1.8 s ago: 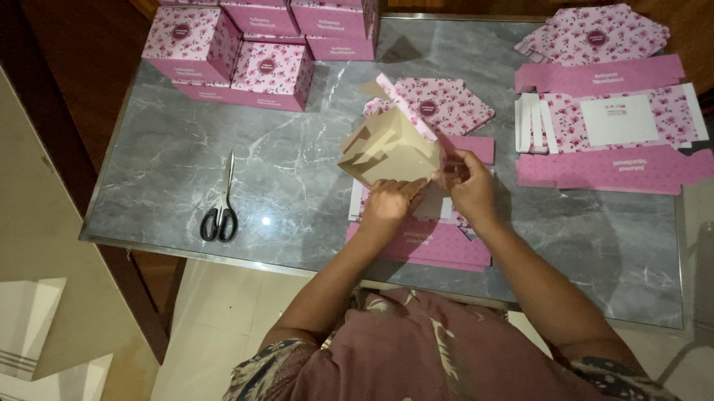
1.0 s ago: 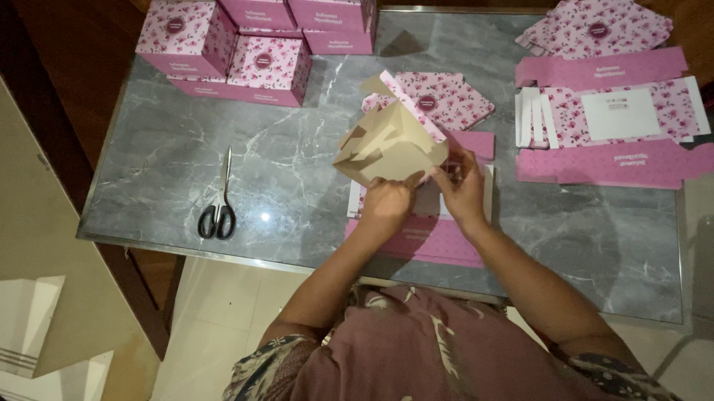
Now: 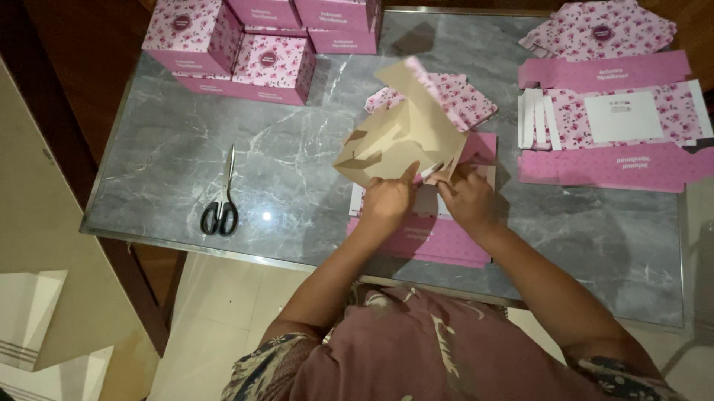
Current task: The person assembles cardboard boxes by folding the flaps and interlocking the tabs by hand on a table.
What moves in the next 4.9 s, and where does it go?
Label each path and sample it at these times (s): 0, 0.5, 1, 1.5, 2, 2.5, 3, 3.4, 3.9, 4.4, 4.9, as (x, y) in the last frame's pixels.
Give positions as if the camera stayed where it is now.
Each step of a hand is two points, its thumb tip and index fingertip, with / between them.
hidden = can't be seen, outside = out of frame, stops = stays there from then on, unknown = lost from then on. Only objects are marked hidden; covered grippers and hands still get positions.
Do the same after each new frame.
pink floral cardboard box: (404, 136) (396, 136) (397, 136) (392, 137) (385, 133) (385, 139) (384, 139) (380, 144) (387, 145) (415, 193) (415, 195)
left hand: (412, 188)/(413, 163) (404, 193)/(413, 160) (407, 192)/(407, 157) (409, 187)/(407, 184) (402, 200)/(399, 182) (404, 186)/(403, 179) (404, 188)/(408, 182) (406, 191)/(403, 189) (417, 198)/(424, 167) (382, 176)/(390, 162) (362, 190)/(370, 161)
right hand: (439, 184)/(438, 173) (424, 186)/(428, 179) (429, 185)/(426, 174) (426, 185)/(423, 175) (430, 180)/(434, 175) (426, 182)/(426, 171) (425, 184)/(425, 174) (423, 185)/(422, 176) (430, 174)/(428, 156) (447, 164)/(444, 157) (436, 188)/(444, 171)

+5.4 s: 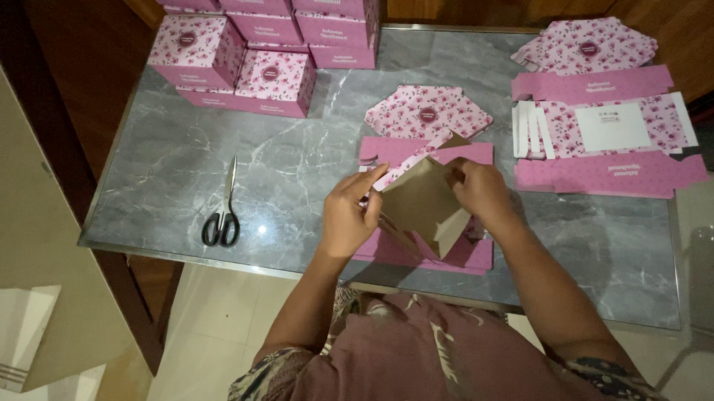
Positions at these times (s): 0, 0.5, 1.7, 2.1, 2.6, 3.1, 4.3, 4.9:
pink floral cardboard box: (421, 200) (420, 199) (374, 150) (376, 141) (382, 139) (376, 142) (389, 159) (407, 116)
left hand: (373, 191)/(386, 163) (369, 186)/(378, 155) (390, 211)/(390, 210) (386, 193)/(389, 182) (380, 191)/(389, 173) (383, 188)/(390, 176) (337, 158)/(331, 138) (375, 190)/(382, 166)
right hand: (451, 178)/(450, 166) (452, 175)/(451, 173) (430, 189)/(424, 175) (418, 182)/(421, 173) (417, 181)/(418, 176) (410, 186)/(415, 179) (427, 187)/(430, 178) (410, 200)/(414, 164)

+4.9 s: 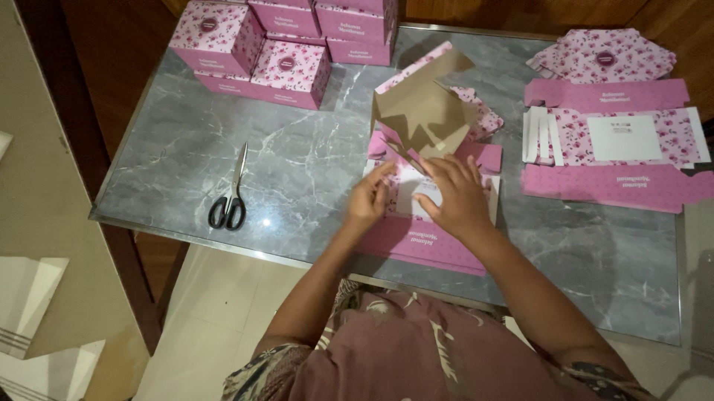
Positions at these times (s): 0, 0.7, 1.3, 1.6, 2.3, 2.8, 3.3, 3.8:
pink floral cardboard box: (422, 114) (415, 107) (435, 104) (431, 105) (424, 108) (434, 105) stops
left hand: (384, 185)/(392, 162) (396, 148)/(395, 142) (425, 154)/(427, 149) (397, 138)/(418, 124) (398, 155)/(406, 130) (420, 146)/(426, 141) (430, 146)/(433, 144) (429, 148)/(437, 143)
right hand: (418, 197)/(425, 162) (440, 168)/(438, 161) (445, 170)/(443, 165) (451, 169)/(450, 164) (458, 165)/(458, 162) (453, 170)/(455, 164) (454, 165)/(457, 157) (455, 158)/(458, 156)

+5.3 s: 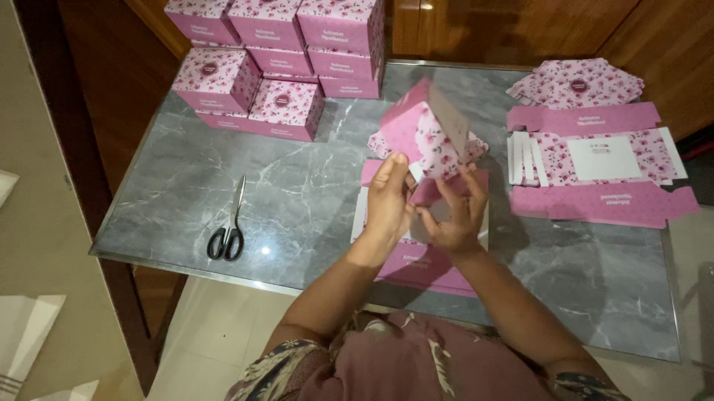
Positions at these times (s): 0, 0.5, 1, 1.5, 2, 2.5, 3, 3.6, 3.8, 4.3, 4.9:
pink floral cardboard box: (425, 134) (415, 184) (412, 191) (418, 188) (426, 180) (418, 194) (416, 203) stops
left hand: (402, 158)/(410, 160) (406, 182)/(410, 181) (406, 182)/(408, 190) (419, 195)/(419, 206) (427, 198)/(431, 206) (414, 221)/(429, 193) (379, 217)/(347, 178) (381, 208)/(364, 182) (378, 204)/(366, 182) stops
right hand: (418, 204)/(441, 182) (439, 209)/(444, 195) (426, 212)/(427, 209) (433, 209)/(434, 205) (430, 208)/(438, 197) (458, 190)/(470, 173) (468, 221)/(476, 177) (438, 213)/(467, 180) (434, 215)/(458, 186) (432, 215)/(448, 186) (432, 216)/(449, 195)

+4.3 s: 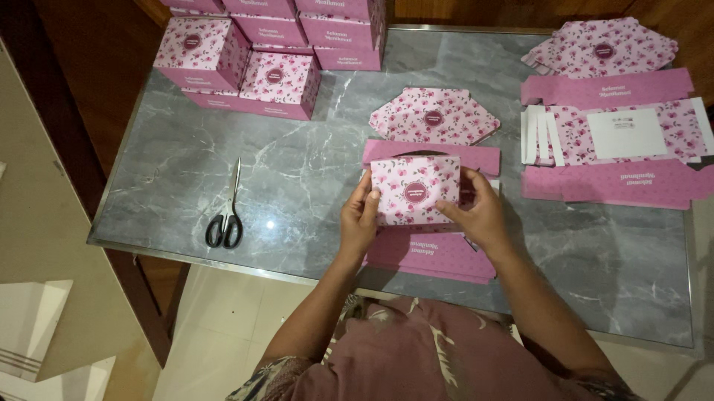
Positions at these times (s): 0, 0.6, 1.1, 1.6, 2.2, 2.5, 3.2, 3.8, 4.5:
pink floral cardboard box: (415, 190) (415, 191) (421, 192) (437, 199) (443, 197) (440, 189) (424, 196) (422, 196) (416, 204)
left hand: (376, 192)/(370, 170) (375, 192)/(370, 169) (384, 193)/(370, 168) (427, 231)/(403, 197) (432, 234)/(369, 174) (413, 223)/(376, 155) (392, 203)/(378, 161) (394, 207)/(380, 168) (383, 196)/(385, 178)
right hand: (435, 203)/(452, 171) (436, 203)/(454, 180) (445, 199)/(447, 200) (477, 205)/(469, 182) (477, 208)/(474, 188) (489, 198)/(480, 203) (470, 193)/(470, 165) (458, 198)/(460, 180) (444, 207)/(453, 169)

